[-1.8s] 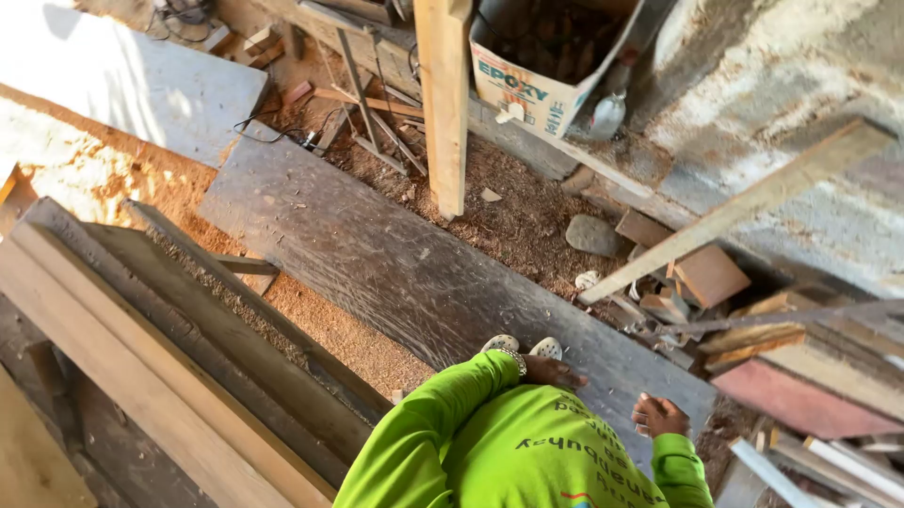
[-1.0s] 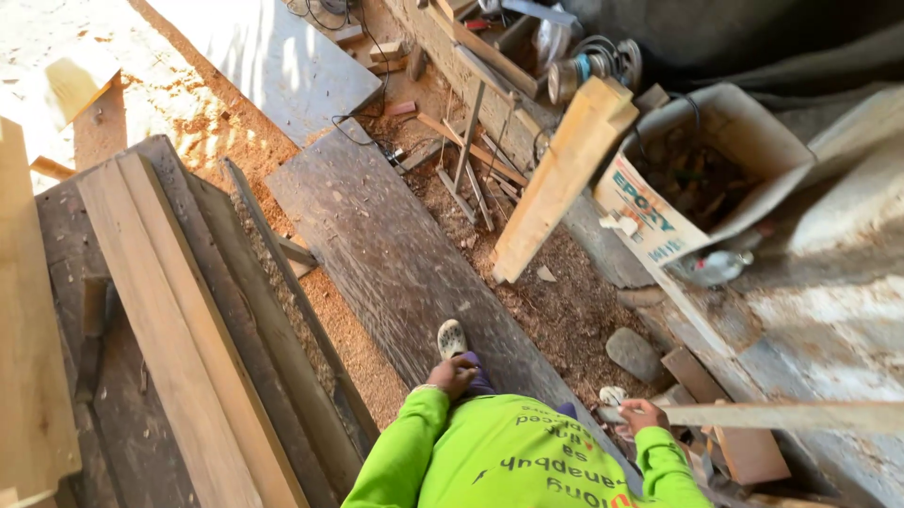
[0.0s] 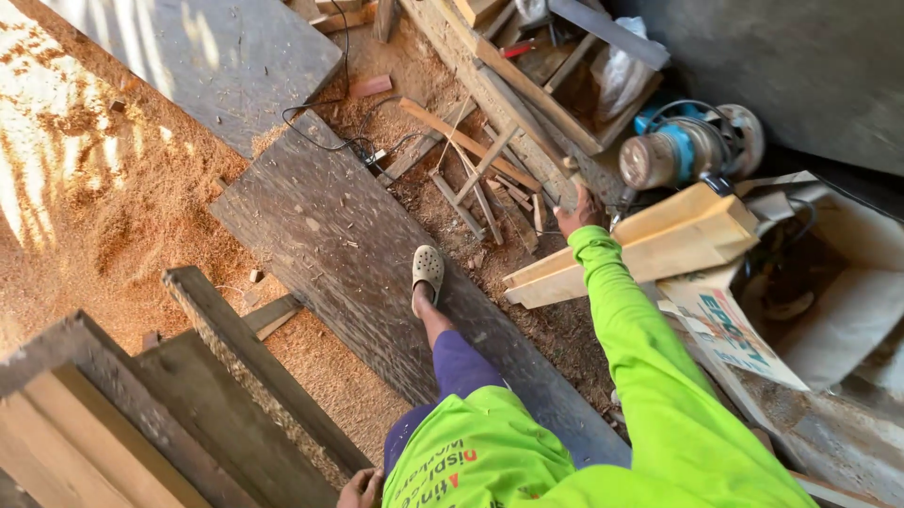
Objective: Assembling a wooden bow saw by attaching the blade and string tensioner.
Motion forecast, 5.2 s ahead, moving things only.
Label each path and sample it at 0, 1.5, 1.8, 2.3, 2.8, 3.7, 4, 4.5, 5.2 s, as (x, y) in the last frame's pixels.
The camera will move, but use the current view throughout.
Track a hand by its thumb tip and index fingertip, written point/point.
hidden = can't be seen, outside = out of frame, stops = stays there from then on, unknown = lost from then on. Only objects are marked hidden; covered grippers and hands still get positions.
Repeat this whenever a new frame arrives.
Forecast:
wooden bow saw: (487, 161) (361, 268) (327, 281) (351, 239) (414, 145) (459, 106) (464, 102) (470, 101) (460, 28)
left hand: (384, 463)/(383, 462) (346, 251)/(335, 260) (305, 279)/(297, 277) (227, 261)/(225, 249) (245, 206)/(244, 190) (270, 193)/(282, 174) (271, 195)/(285, 174) (280, 198)/(291, 172) (248, 152)/(254, 134)
right hand: (555, 207)/(579, 180) (269, 299)/(285, 293) (167, 279)/(167, 260) (291, 174)/(288, 171) (254, 158)/(248, 150) (230, 163)/(229, 158) (228, 155)/(232, 159) (210, 158)/(221, 162) (160, 185)/(161, 173)

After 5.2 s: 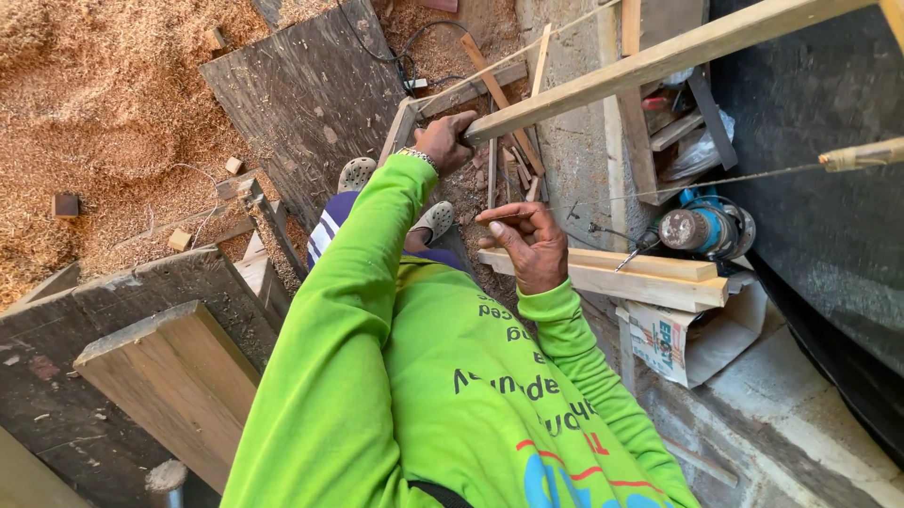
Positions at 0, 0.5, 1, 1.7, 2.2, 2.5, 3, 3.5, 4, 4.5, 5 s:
wooden bow saw: (636, 73) (648, 40) (661, 43) (640, 69) (635, 91) (640, 91) (648, 84) (649, 61) (580, 19) outside outside
left hand: (474, 150)/(481, 130) (477, 129)/(491, 112) (476, 133)/(493, 110) (469, 153)/(485, 131) (471, 170)/(488, 148) (472, 177)/(492, 152) (474, 172)/(491, 149) (477, 157)/(484, 132) (438, 139)/(445, 110) (398, 88)/(397, 65) outside
right hand: (497, 223)/(500, 211) (477, 222)/(479, 206) (473, 210)/(477, 207) (523, 201)/(520, 200) (551, 197)/(548, 196) (542, 200)/(538, 199) (533, 208)/(530, 201) (523, 207)/(527, 194) (490, 172)/(495, 171) (432, 55)/(431, 58) outside

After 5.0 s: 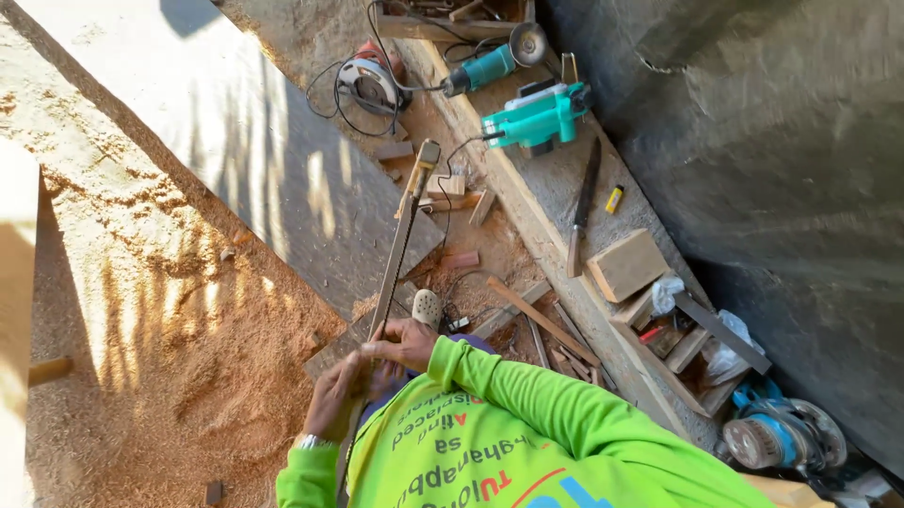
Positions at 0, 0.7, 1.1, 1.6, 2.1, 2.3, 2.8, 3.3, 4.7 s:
wooden bow saw: (384, 296) (265, 195) (234, 149) (255, 184) (276, 193) (277, 163) (267, 141) (287, 157) (139, 120)
small file with wooden handle: (468, 10) (468, 10) (468, 10) (468, 10) (468, 10) (468, 10) (468, 5) (479, 40) (254, 151)
left hand: (356, 364)/(373, 361) (250, 266)/(277, 272) (210, 240)/(239, 250) (244, 213)/(240, 207) (271, 221)/(250, 222) (261, 183)/(243, 189) (244, 172)/(238, 179) (262, 181)/(263, 190) (193, 146)/(187, 145)
right hand: (366, 349)/(372, 356) (242, 203)/(268, 232) (201, 146)/(225, 174) (339, 121)/(349, 129) (377, 96)/(383, 106) (374, 74)/(379, 86) outside (473, 7)/(476, 15) (228, 118)/(218, 122)

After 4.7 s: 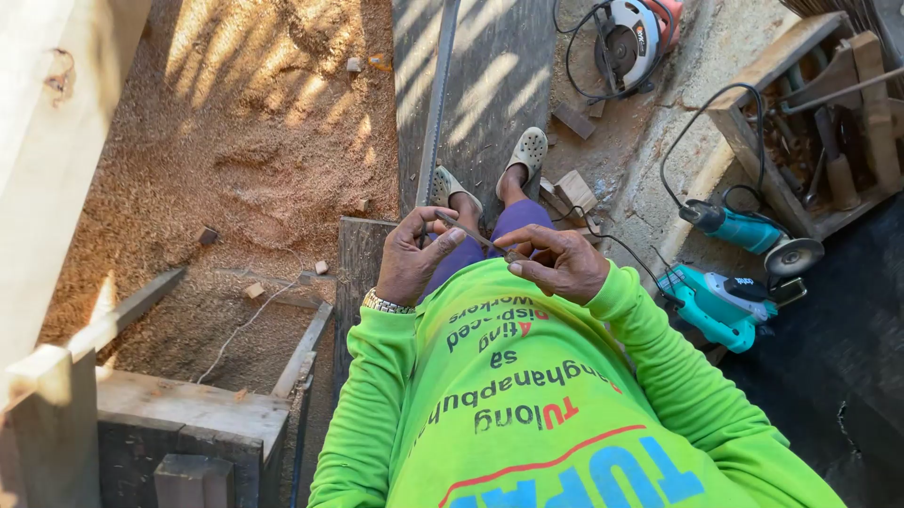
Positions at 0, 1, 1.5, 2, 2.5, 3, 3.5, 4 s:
wooden bow saw: (431, 148) (307, 288) (337, 440) outside outside outside outside outside
small file with wooden handle: (494, 247) (425, 181) (317, 288) outside outside outside outside hidden
left hand: (458, 237)/(451, 215) (391, 337)/(378, 322) (431, 456)/(414, 448) outside outside outside outside outside
right hand: (513, 269)/(499, 247) (432, 183)/(420, 179) (333, 294)/(333, 286) outside outside outside outside outside

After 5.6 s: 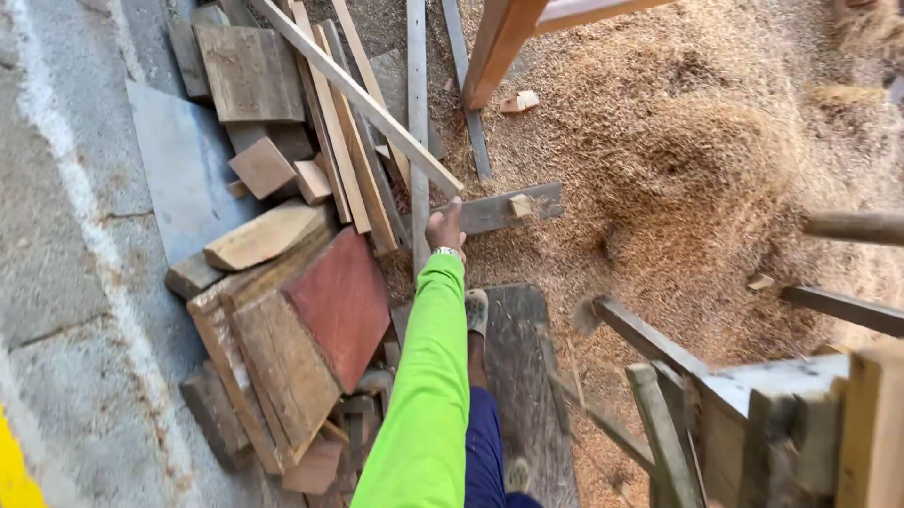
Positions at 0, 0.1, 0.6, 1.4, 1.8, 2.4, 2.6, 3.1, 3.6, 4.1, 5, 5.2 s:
wooden bow saw: hidden hidden hidden (669, 502) outside outside outside outside outside outside outside outside
long pale wooden strip: (359, 96) (355, 93) (364, 97) (434, 448) outside outside outside (902, 449) outside outside outside outside
left hand: (456, 200)/(448, 208) (458, 191)/(443, 206) (450, 175)/(447, 184) outside outside outside outside (875, 468)/(880, 438) outside outside outside outside

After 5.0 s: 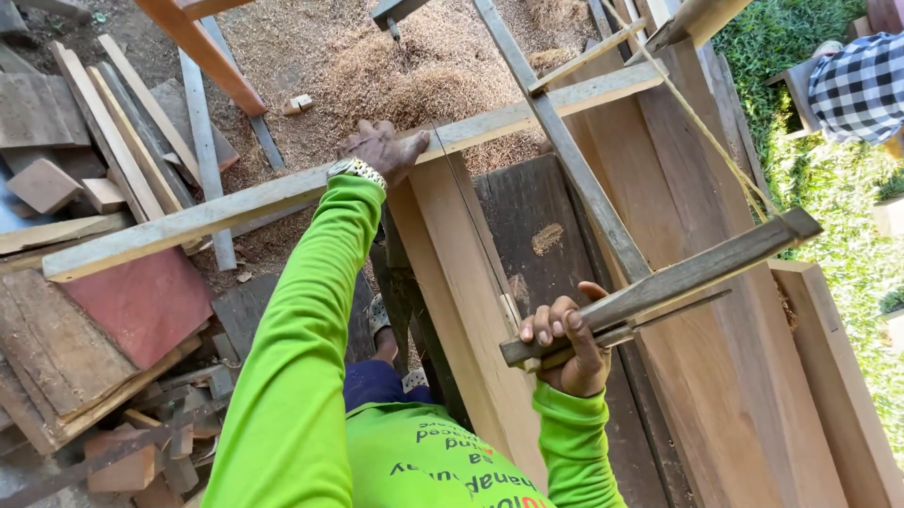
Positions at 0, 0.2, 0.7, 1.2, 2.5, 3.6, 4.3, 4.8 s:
wooden bow saw: (565, 148) (565, 139) (573, 163) (548, 123) (580, 163) (534, 108) (692, 149) (653, 262)
small file with wooden handle: (643, 325) (653, 318) (668, 352) (624, 273) (693, 385) (598, 255) (775, 372) (702, 460)
long pale wooden strip: (367, 167) (370, 166) (373, 163) (379, 160) (380, 155) (389, 160) (393, 171) (252, 311)
left hand: (427, 134)/(387, 136) (427, 134)/(392, 138) (424, 126)/(399, 150) (425, 125)/(400, 158) (421, 129)/(401, 154) (425, 128)/(409, 136) (404, 153)/(385, 170) (216, 389)/(223, 399)
right hand: (574, 318)/(585, 283) (578, 316)/(590, 292) (589, 352)/(601, 328) (551, 274)/(566, 254) (625, 378)/(632, 354) (533, 245)/(548, 231) (668, 375)/(683, 329) (714, 415)/(702, 422)

